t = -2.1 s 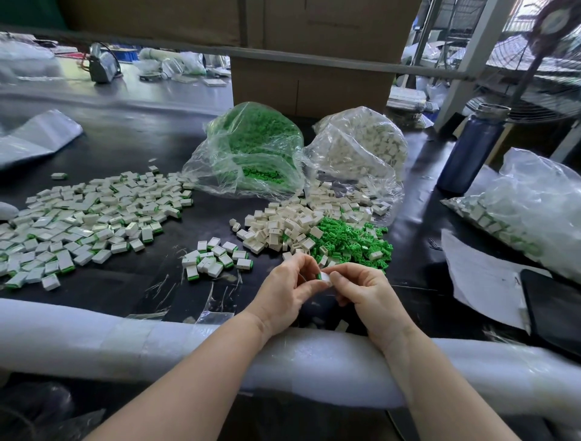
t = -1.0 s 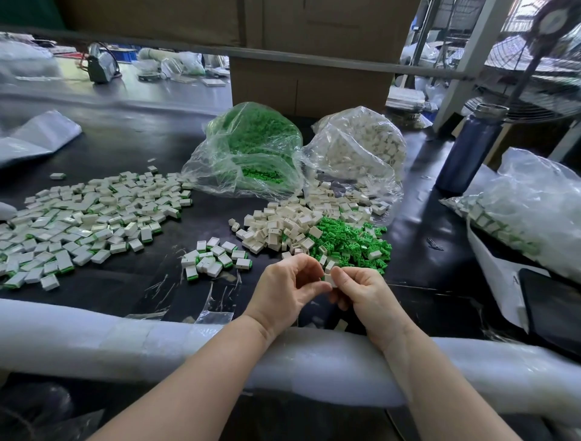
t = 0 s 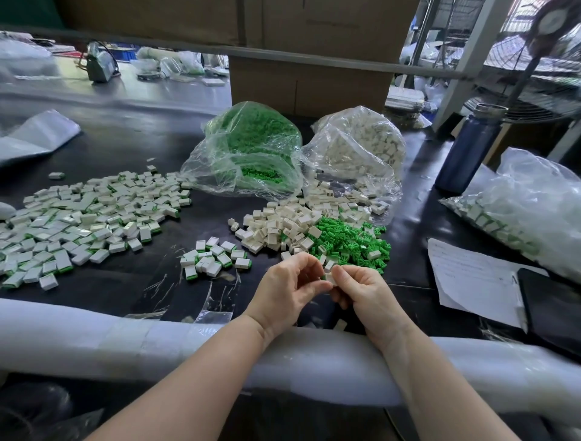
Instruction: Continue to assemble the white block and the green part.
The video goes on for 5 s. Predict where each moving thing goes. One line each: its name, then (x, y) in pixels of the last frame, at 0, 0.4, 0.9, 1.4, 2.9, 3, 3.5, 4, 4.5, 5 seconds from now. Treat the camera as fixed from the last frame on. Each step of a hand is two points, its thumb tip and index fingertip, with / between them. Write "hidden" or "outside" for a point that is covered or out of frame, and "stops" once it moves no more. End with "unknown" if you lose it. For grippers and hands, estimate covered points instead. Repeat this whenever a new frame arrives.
white block with green insert: (330, 277) (329, 276) (323, 280) (324, 279) (319, 285) (319, 285) (327, 277) (329, 280) stops
left hand: (333, 282)/(325, 275) (321, 277)/(322, 277) (316, 280)/(315, 286) (313, 279)/(314, 286) (317, 284)/(312, 276) (317, 285)/(312, 278) (310, 279)/(315, 272) (321, 281)/(324, 275) stops
right hand: (329, 265)/(329, 291) (331, 263)/(333, 288) (323, 270)/(322, 288) (325, 269)/(324, 287) (320, 284)/(321, 283) (319, 285)/(319, 283) (329, 268)/(325, 274) (328, 267)/(325, 280) (325, 274)/(326, 286) (328, 271)/(324, 281)

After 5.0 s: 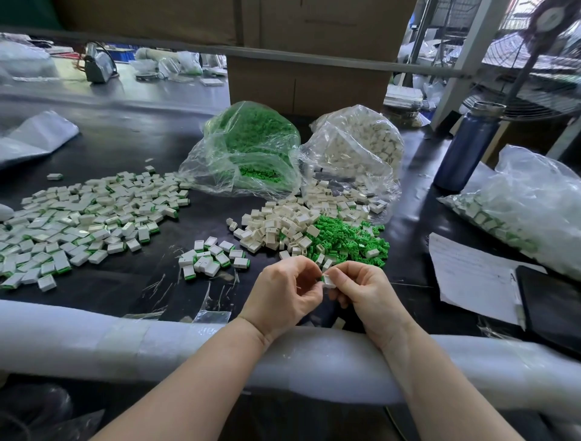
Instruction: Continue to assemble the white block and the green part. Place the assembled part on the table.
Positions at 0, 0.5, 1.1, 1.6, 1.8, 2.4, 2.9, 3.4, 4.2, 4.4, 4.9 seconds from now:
white block with green insert: (328, 281) (328, 282) (328, 287) (318, 280) (287, 262) hidden hidden hidden hidden (258, 264) (258, 264)
small white block: hidden hidden hidden (285, 255) (285, 255) (285, 255) (287, 260) (290, 262) (308, 259) (312, 260) (303, 256)
small green part: hidden hidden hidden hidden hidden hidden hidden hidden (334, 256) (331, 252) (322, 257)
left hand: (321, 280)/(322, 277) (322, 281)/(321, 280) (318, 288)/(319, 286) (321, 279)/(314, 272) (288, 258)/(290, 254) (258, 261)/(255, 244) (285, 262)/(289, 248) (288, 255)/(286, 251) (312, 263)/(309, 257) (316, 263)/(314, 255) (308, 259)/(315, 246)
right hand: (326, 270)/(322, 280) (326, 269)/(324, 282) (324, 274)/(324, 286) (319, 270)/(318, 279) (334, 266)/(332, 267) (353, 273)/(358, 254) (346, 269)/(346, 260) (345, 268)/(349, 254) (333, 256)/(335, 252) (326, 251)/(327, 244) (323, 259)/(322, 254)

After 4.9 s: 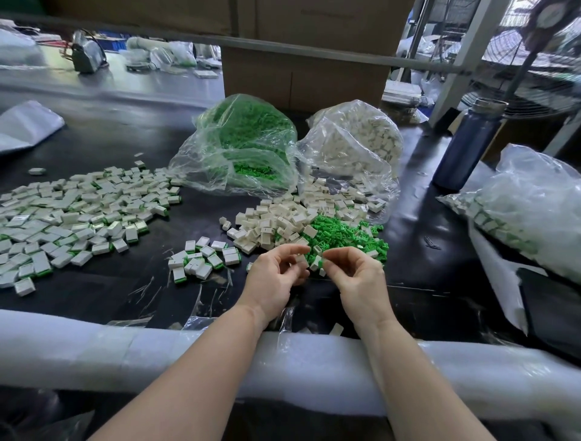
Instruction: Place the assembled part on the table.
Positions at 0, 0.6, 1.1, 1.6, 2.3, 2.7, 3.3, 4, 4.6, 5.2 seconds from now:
small white block: (300, 259) (312, 270) (314, 273) (314, 273) (315, 280) (315, 275) (313, 266) (314, 263) (315, 272) (315, 277)
small green part: (320, 260) (315, 269) hidden hidden hidden hidden (316, 266) (310, 266) (317, 271) (317, 275)
left hand: (304, 262)/(313, 248) (309, 264)/(316, 261) (312, 267)/(320, 268) (314, 269)/(320, 268) (315, 275)/(323, 277) (316, 270)/(323, 270) (311, 263)/(315, 267) (316, 269)/(317, 261) (315, 271)/(317, 273) (316, 273)/(317, 276)
right hand: (320, 261)/(320, 257) (315, 268)/(315, 267) (314, 272)/(318, 266) (316, 273)/(317, 268) (313, 282)/(323, 275) (313, 274)/(319, 269) (317, 264)/(315, 267) (319, 265)/(318, 262) (317, 267)/(317, 272) (317, 273)/(317, 278)

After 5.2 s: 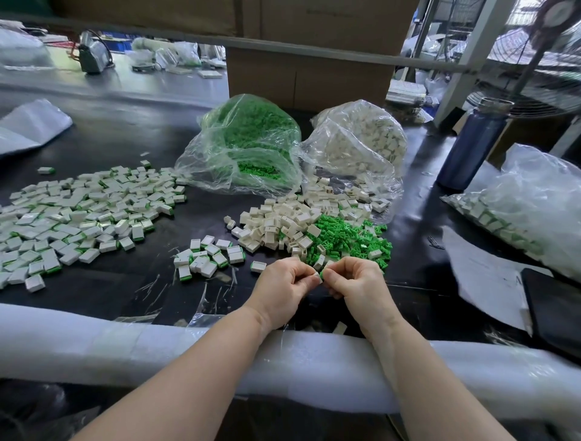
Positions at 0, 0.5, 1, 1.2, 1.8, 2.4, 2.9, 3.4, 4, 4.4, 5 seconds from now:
left hand: (319, 272)/(320, 275) (320, 268)/(322, 268) (315, 269)/(326, 267) (320, 269)/(327, 265) (320, 278)/(329, 274) (317, 276)/(327, 273) (321, 279)/(329, 278) (325, 281)/(332, 279) (321, 280)/(331, 279) (323, 271)/(330, 268) (322, 269)/(325, 266)
right hand: (320, 272)/(321, 277) (318, 269)/(320, 273) (320, 260)/(321, 263) (315, 258)/(307, 267) (316, 268)/(309, 278) (315, 265)/(309, 279) (317, 267)/(310, 278) (316, 268)/(310, 277) (317, 268)/(310, 278) (316, 260)/(308, 273) (318, 265)/(320, 266)

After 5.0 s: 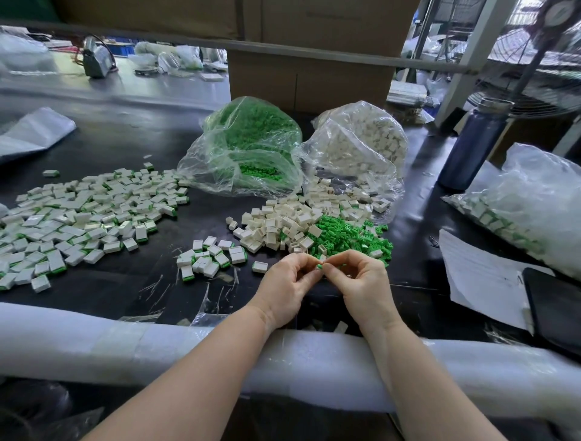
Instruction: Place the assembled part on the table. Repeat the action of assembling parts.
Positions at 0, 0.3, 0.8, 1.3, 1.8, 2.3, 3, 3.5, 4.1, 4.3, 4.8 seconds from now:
white block with green insert: (260, 267) (260, 267) (241, 264) (223, 260) stops
small white block: (320, 266) (321, 265) (272, 255) (256, 256) (241, 256) stops
small green part: (319, 266) (321, 264) hidden hidden hidden (241, 261) stops
small white block: hidden hidden (298, 261) (298, 261) (298, 261) (296, 265) (314, 272) (312, 267) (313, 268) (315, 269) (315, 275)
small green part: hidden hidden hidden hidden hidden hidden (340, 263) (327, 265) (320, 267) stops
left hand: (323, 269)/(326, 266) (321, 266)/(325, 261) (274, 248)/(283, 240) (273, 259)/(261, 256) (286, 258)/(287, 240) (295, 263)/(305, 248) (317, 268)/(316, 265) (315, 263)/(312, 259) (312, 263)/(318, 260) (312, 265)/(318, 263) (313, 270)/(323, 270)
right hand: (319, 265)/(321, 266) (322, 263)/(323, 263) (339, 255)/(340, 262) (351, 253)/(351, 263) (353, 265)/(345, 259) (347, 267)/(344, 262) (337, 261)/(339, 253) (326, 265)/(326, 264) (319, 269)/(321, 267) (316, 272)/(319, 271) (317, 276)/(322, 267)

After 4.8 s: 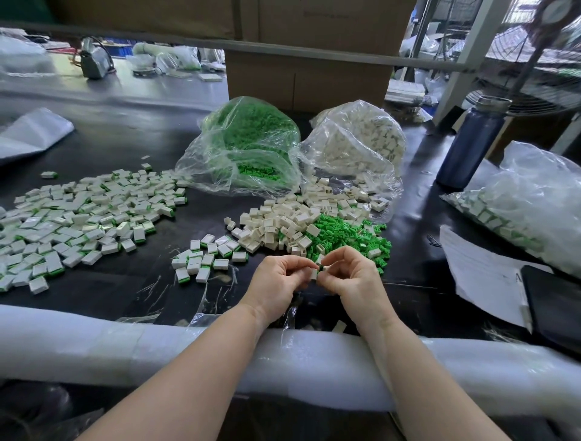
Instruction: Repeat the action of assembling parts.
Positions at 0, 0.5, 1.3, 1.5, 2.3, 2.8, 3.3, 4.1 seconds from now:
right hand: (315, 275)/(320, 266) (313, 285)/(324, 275) (318, 265)/(318, 266) (317, 267)/(319, 274) (322, 260)/(320, 264) (317, 269)/(319, 276) (316, 263)/(317, 261) (318, 262)/(316, 261)

